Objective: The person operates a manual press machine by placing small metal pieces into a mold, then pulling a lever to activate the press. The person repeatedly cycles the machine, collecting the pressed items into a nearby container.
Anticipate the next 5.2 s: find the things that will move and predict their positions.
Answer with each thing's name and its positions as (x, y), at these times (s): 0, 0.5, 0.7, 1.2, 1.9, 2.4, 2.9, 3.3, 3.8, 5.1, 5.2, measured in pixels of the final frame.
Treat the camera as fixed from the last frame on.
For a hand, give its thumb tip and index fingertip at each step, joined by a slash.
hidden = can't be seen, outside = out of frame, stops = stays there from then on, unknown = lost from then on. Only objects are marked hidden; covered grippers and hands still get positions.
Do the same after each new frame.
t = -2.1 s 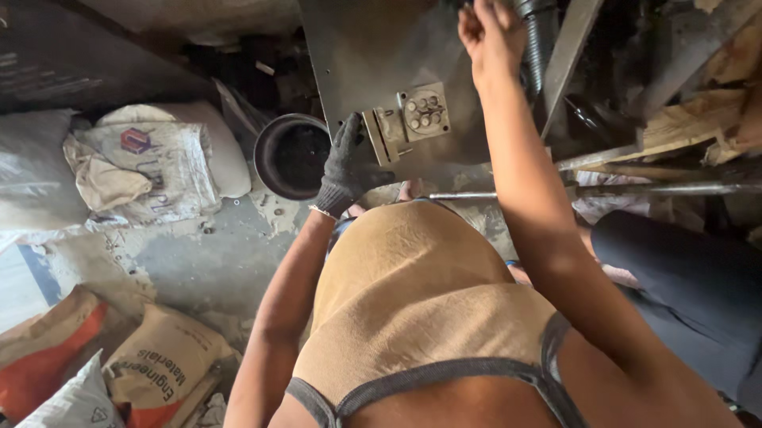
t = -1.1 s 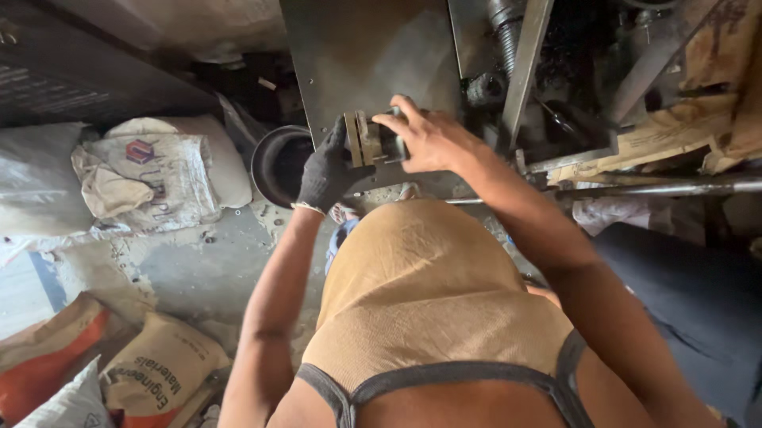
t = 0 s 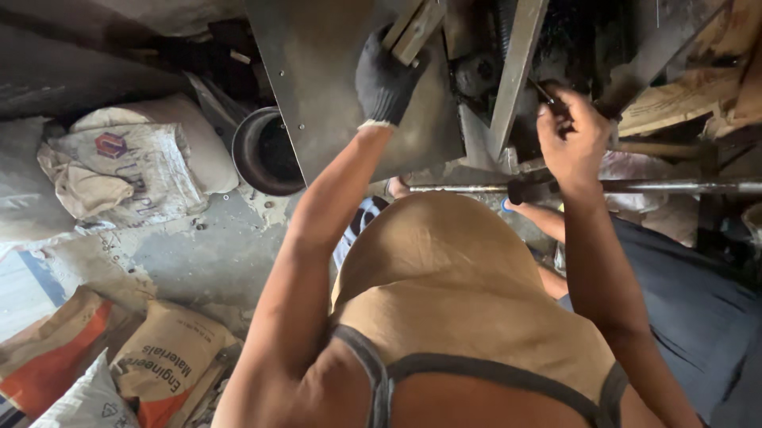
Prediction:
slotted metal mold half: (412, 29) outside outside outside hidden hidden hidden hidden hidden hidden hidden
square metal mold half with round cavities: (423, 33) outside hidden hidden hidden hidden hidden hidden hidden hidden hidden
long steel handle bar: (554, 188) (554, 188) (554, 188) (554, 188) (585, 185) (508, 198) (549, 212) (559, 187) (547, 185) (514, 184) (497, 176)
left hand: (426, 53)/(392, 27) outside outside outside (425, 44)/(421, 14) (366, 171)/(362, 152) (372, 172)/(375, 156) (445, 220)/(449, 182) (417, 208)/(408, 204) (422, 213)/(419, 212) (422, 210)/(418, 210)
right hand: (543, 107)/(551, 91) (543, 108)/(547, 109) (539, 111)/(543, 111) (539, 114)/(546, 126) (614, 129)/(617, 113) (578, 192)/(617, 165) (533, 206)/(512, 211) outside/(757, 146) (727, 137)/(737, 126) (712, 96)/(718, 101) (742, 67)/(744, 62)

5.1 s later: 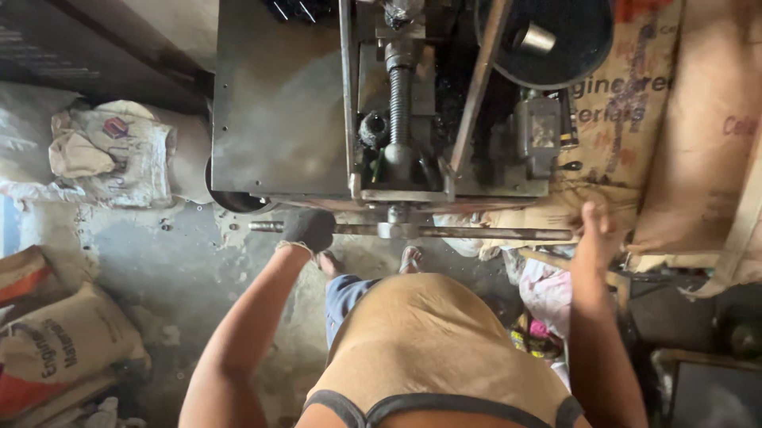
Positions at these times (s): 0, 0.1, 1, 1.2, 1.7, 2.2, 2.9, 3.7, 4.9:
small black switch lever: (570, 165) (570, 165) (555, 110) (557, 112) (557, 110) (558, 111) (562, 109) (571, 121) (574, 167)
left hand: (324, 229)/(324, 230) (326, 227)/(325, 228) (338, 234)/(327, 229) (347, 239)/(329, 233) (345, 234)/(328, 233) (348, 235)/(328, 239) (346, 232)/(331, 235) (348, 238)/(336, 234) (351, 235)/(342, 231)
right hand: (591, 201)/(601, 209) (602, 173)/(608, 172) (549, 105)/(552, 98) (551, 105)/(552, 98) (549, 105)/(550, 99) (550, 103)/(552, 96) (556, 103)/(556, 96) (570, 107)/(566, 100) (569, 162)/(569, 149)

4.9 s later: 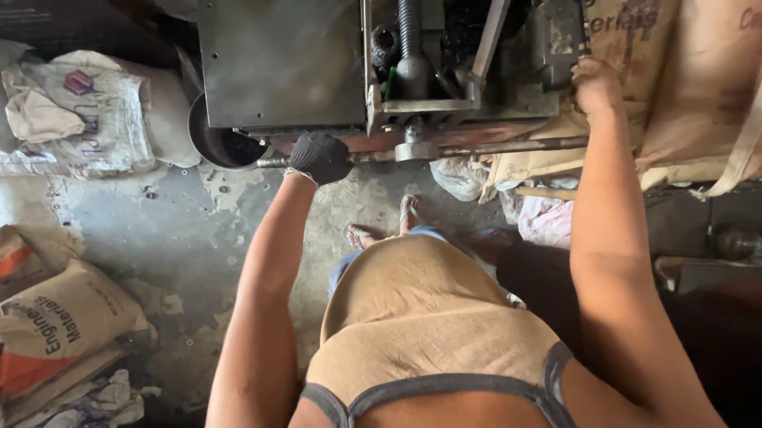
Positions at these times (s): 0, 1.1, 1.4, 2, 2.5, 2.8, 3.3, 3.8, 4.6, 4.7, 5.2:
long steel handle bar: (425, 151) (427, 173) (427, 180) (440, 176) (439, 163) (434, 164) (482, 173) (471, 173) (466, 178) (466, 177) (445, 162)
small black switch lever: (582, 71) hidden hidden hidden (578, 52) stops
left hand: (350, 164)/(339, 161) (313, 161)/(300, 161) (313, 163)/(302, 161) (319, 167)/(309, 160) (312, 155)/(300, 151) (310, 153)/(298, 149) (317, 163)/(308, 164) (346, 171)/(349, 162) (273, 115)/(280, 108) (271, 114)/(278, 108) (295, 67)/(303, 60)
right hand: (575, 72)/(574, 58) outside outside unknown

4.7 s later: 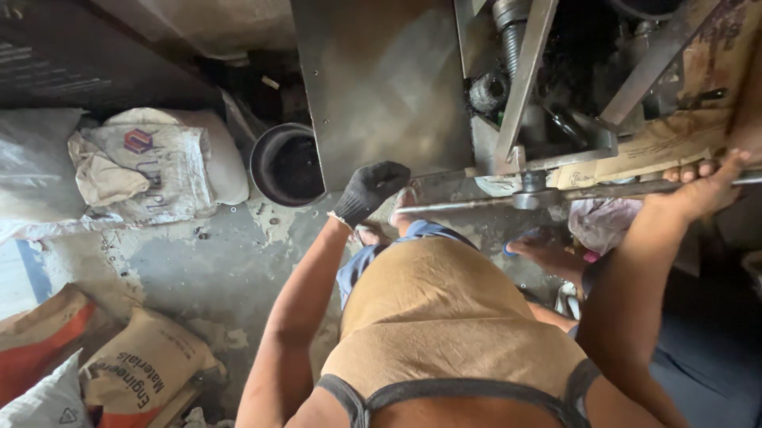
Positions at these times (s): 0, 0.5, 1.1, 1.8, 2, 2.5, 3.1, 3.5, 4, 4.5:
slotted metal mold half: hidden hidden outside (391, 84) (382, 119) (389, 102) (412, 128) (399, 135) (358, 141) (352, 144)
square metal mold half with round cavities: hidden hidden hidden (389, 100) (387, 129) (391, 137) (408, 135) stops
long steel handle bar: (554, 195) (575, 202) (555, 214) stops
thin pick tool with dark handle: hidden hidden hidden (559, 117) (553, 128) (545, 128) (551, 125) (554, 124) (426, 144) (374, 136)
left hand: (402, 182)/(404, 173) (431, 136)/(430, 125) outside (389, 113)/(369, 74) (388, 158)/(360, 113) (397, 111)/(388, 87) (425, 159)/(434, 95) (402, 163)/(399, 98) (362, 176)/(341, 108) (362, 168)/(341, 121)
right hand: (742, 159)/(713, 161) (723, 134)/(721, 130) outside/(517, 8) (544, 126)/(547, 113) (542, 122)/(547, 114) (540, 127)/(541, 129) (544, 120)/(547, 122) (542, 126)/(543, 122) (419, 149)/(422, 131) (358, 144)/(371, 134)

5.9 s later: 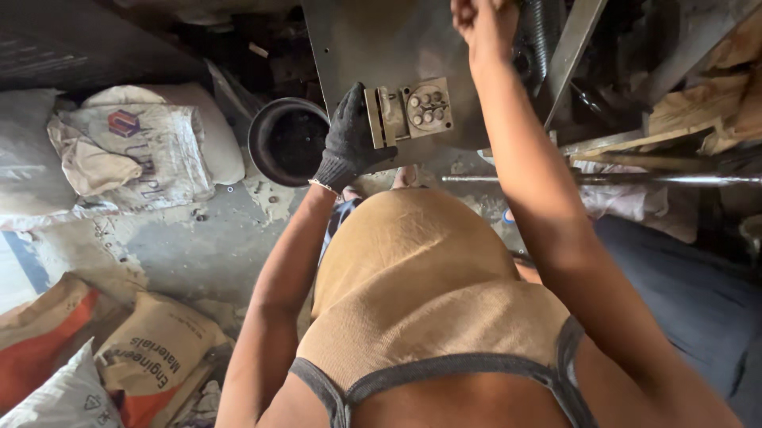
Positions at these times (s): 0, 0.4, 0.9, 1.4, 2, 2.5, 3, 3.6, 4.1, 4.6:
slotted metal mold half: (386, 117) (386, 115) (405, 111) (426, 107) outside outside outside outside hidden hidden
square metal mold half with round cavities: (427, 108) (424, 111) (432, 108) (425, 114) (485, 10) hidden hidden hidden hidden hidden
long steel handle bar: (577, 180) (577, 180) (577, 180) (577, 180) (577, 180) (577, 180) (604, 179) (581, 199) (497, 204) (470, 200)
left hand: (393, 151)/(364, 89) (394, 152)/(366, 90) (400, 149)/(373, 84) (419, 147)/(397, 97) (489, 17)/outside outside outside outside outside (378, 138)/(377, 118)

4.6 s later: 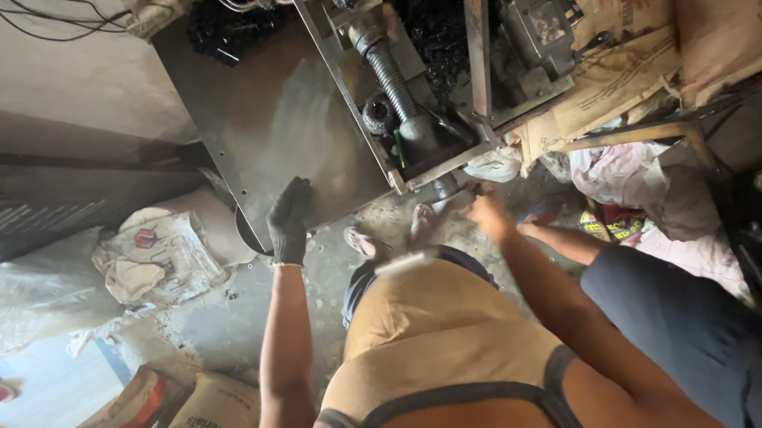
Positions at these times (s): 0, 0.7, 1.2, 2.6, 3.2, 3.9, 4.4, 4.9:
long steel handle bar: (436, 220) (495, 171) (506, 186) (474, 178) (457, 180) (468, 182) stops
small black switch lever: (610, 24) (610, 24) (610, 24) (610, 24) outside outside stops
left hand: (303, 199)/(299, 182) (367, 224)/(372, 203) (412, 230)/(409, 220) (398, 217)/(396, 216) (396, 224)/(390, 223) (415, 221)/(399, 229) stops
right hand: (460, 208)/(459, 195) (669, 103)/(674, 107) (703, 101)/(687, 116) (616, 79)/(616, 72) outside outside stops

